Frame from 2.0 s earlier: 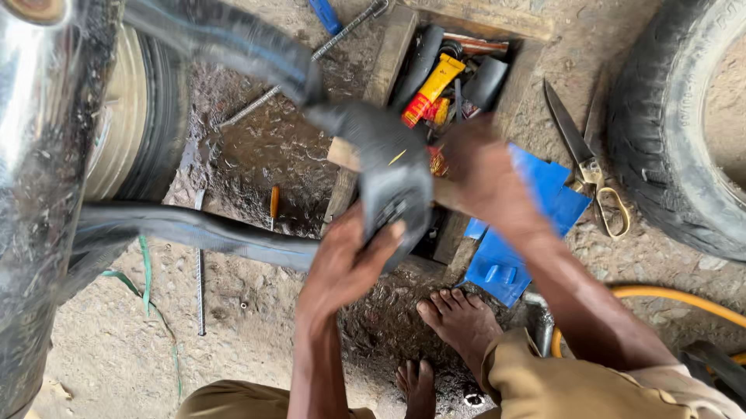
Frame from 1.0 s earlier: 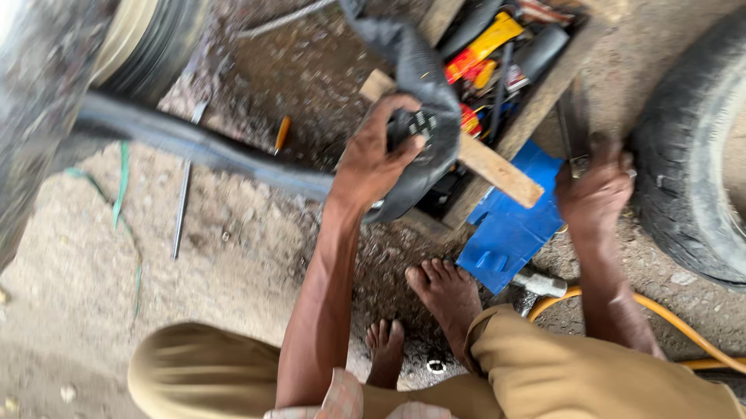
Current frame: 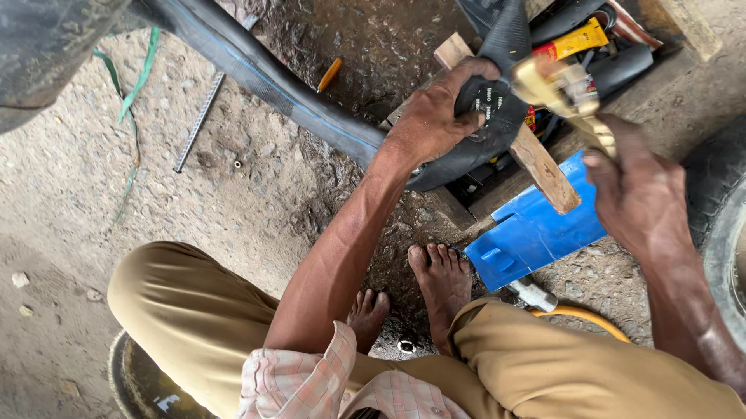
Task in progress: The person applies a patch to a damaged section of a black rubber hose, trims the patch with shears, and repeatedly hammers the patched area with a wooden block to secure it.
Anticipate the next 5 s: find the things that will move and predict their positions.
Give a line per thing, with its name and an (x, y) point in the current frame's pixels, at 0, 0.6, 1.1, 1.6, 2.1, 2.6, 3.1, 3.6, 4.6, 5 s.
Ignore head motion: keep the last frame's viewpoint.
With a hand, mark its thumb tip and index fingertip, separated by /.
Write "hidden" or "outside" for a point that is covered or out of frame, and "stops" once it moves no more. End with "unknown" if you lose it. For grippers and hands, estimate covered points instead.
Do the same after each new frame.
black rubber inner tube: (495, 105) (500, 101) (502, 93) (505, 105) (503, 98) (506, 90) (514, 71) (512, 91) (511, 80) (511, 77)
brass-handled shears: (577, 107) (659, 103) (600, 84) (549, 103) (578, 113) (595, 89) (536, 109) (611, 111) (549, 124) (539, 117)
left hand: (484, 121)/(496, 78) (479, 121)/(496, 76) (483, 116)/(492, 74) (490, 121)/(494, 68) (491, 121)/(498, 64) (480, 115)/(492, 70) (487, 123)/(500, 66) (485, 125)/(500, 59) stops
right hand: (598, 150)/(623, 114) (603, 121)/(624, 113) (589, 131)/(606, 131) (558, 137)/(584, 132) (570, 135)/(595, 137) (597, 117)/(614, 107) (568, 125)/(585, 124) (588, 129)/(609, 124) (570, 141)/(597, 137) (561, 147)/(590, 143)

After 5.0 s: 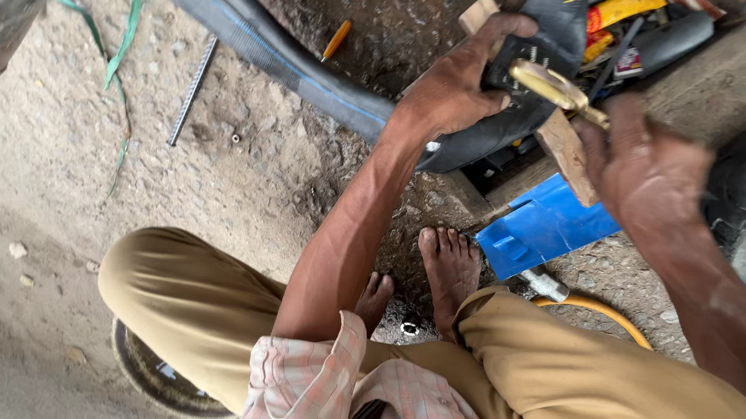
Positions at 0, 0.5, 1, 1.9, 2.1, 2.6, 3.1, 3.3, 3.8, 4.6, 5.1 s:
black rubber inner tube: (542, 52) (530, 70) (527, 87) (519, 94) (525, 85) (520, 79) (521, 117) (546, 79) (557, 114) (554, 95) (542, 93)
brass-handled shears: (574, 102) (606, 95) (594, 99) (585, 93) (607, 79) (600, 102) outside outside outside stops
left hand: (506, 102)/(530, 27) (512, 99)/(530, 24) (505, 99)/(531, 33) (511, 91)/(512, 26) (510, 97)/(511, 35) (509, 97)/(510, 32) (557, 106)/(525, 74) (534, 130)/(533, 112) (509, 216)/(553, 195) (527, 99)/(546, 134) (520, 125)/(528, 104)
right hand: (591, 136)/(626, 133) (589, 127)/(624, 105) (597, 139)/(633, 126) (593, 123)/(630, 109) (596, 101)/(634, 85) (604, 135)/(652, 105) outside/(738, 134) outside outside (569, 8)/outside outside

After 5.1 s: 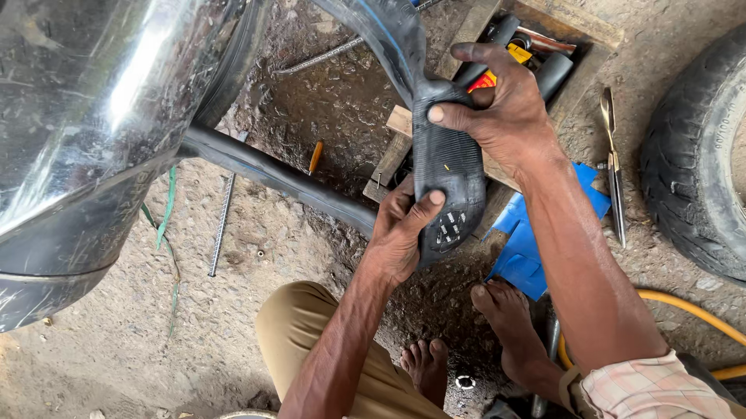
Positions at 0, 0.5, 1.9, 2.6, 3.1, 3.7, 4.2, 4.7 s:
black rubber inner tube: (449, 172) (441, 178) (446, 173) (459, 166) (439, 157) (454, 167) (459, 173) (460, 160)
long wooden block: (492, 169) (492, 169) (501, 204) (548, 221) (467, 249) (535, 118) (606, 155) (537, 229)
left hand: (442, 199)/(448, 178) (433, 202)/(445, 188) (434, 212)/(440, 183) (444, 204)/(453, 187) (439, 207)/(452, 195) (440, 213)/(454, 194) (443, 204)/(452, 184) (435, 212)/(449, 193)
right hand: (433, 118)/(457, 50) (461, 185)/(462, 174) (559, 170)/(565, 148) (573, 138)/(577, 130) (464, 194)/(478, 171) (572, 46)/(605, 42) (610, 98)/(612, 82) (558, 153)/(556, 163)

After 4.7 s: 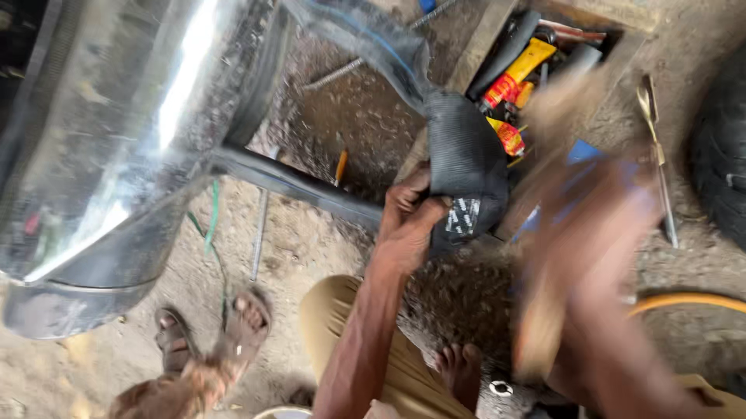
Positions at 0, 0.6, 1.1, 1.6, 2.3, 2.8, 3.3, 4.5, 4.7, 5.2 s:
black rubber inner tube: (464, 163) (443, 161) (431, 155) (446, 162) (452, 158) (438, 161) (435, 162) (456, 168) (478, 157) (440, 156)
long wooden block: (554, 227) (478, 189) (466, 138) (486, 107) (516, 246) (482, 272) (475, 253) (594, 91) (470, 252) (465, 240)
left hand: (441, 215)/(455, 196) (446, 217)/(460, 200) (444, 216)/(453, 192) (438, 216)/(456, 194) (436, 210)/(446, 193) (440, 213)/(453, 192) (440, 213)/(452, 194) (439, 201)/(452, 172) (443, 203)/(457, 178) (442, 204)/(446, 182)
right hand: (561, 151)/(560, 162) (496, 157)/(509, 137) (479, 122)/(499, 92) (500, 63)/(575, 34) (525, 185)/(551, 149) (503, 204)/(502, 189) (482, 197)/(496, 174) (572, 66)/(605, 54) (479, 183)/(492, 144) (481, 188)/(496, 163)

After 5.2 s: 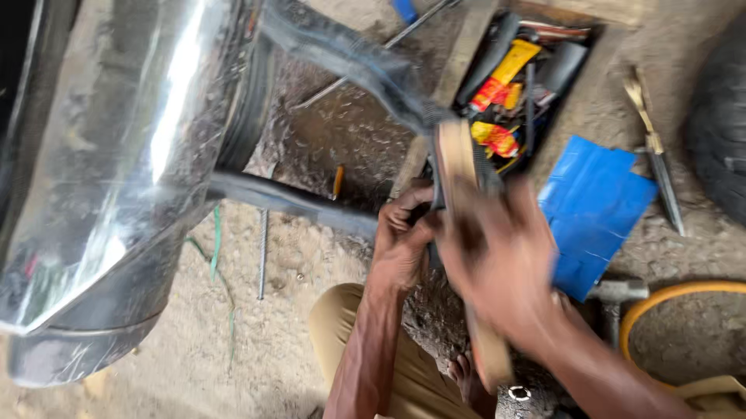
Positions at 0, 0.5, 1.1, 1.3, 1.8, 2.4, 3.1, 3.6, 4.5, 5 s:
black rubber inner tube: (441, 169) (443, 175) (439, 171) (463, 186) (448, 182) (437, 168) (449, 193) (467, 183) (369, 238) (365, 240)
long wooden block: (472, 254) (476, 252) (471, 131) (604, 156) (596, 151) (481, 215) (588, 129) hidden hidden hidden
left hand: (445, 218)/(449, 195) (450, 228)/(458, 194) (442, 237)/(452, 195) (441, 230)/(445, 187) (430, 219)/(439, 181) (440, 227)/(452, 201) (438, 232)/(451, 208) (457, 217)/(451, 193) (480, 191)/(493, 181) (464, 194)/(473, 169)
right hand: (484, 199)/(498, 173) (475, 217)/(481, 195) (482, 93)/(495, 89) (588, 94)/(608, 91) (597, 96)/(603, 105) (482, 185)/(484, 158) (584, 30)/(638, 5) unknown

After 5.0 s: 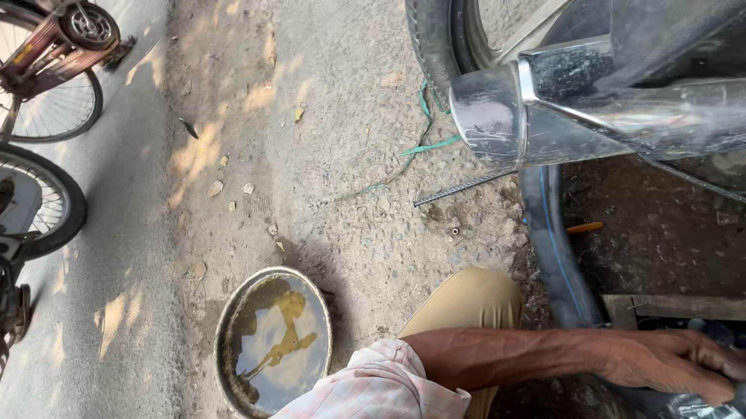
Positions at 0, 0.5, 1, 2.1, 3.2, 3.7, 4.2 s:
black rubber inner tube: (559, 268) (570, 265) outside outside outside outside outside
left hand: (708, 374)/outside (720, 371)/outside outside outside outside outside outside
right hand: (640, 340)/(669, 311) (655, 328)/(689, 300) (677, 349)/(721, 320) outside outside outside outside

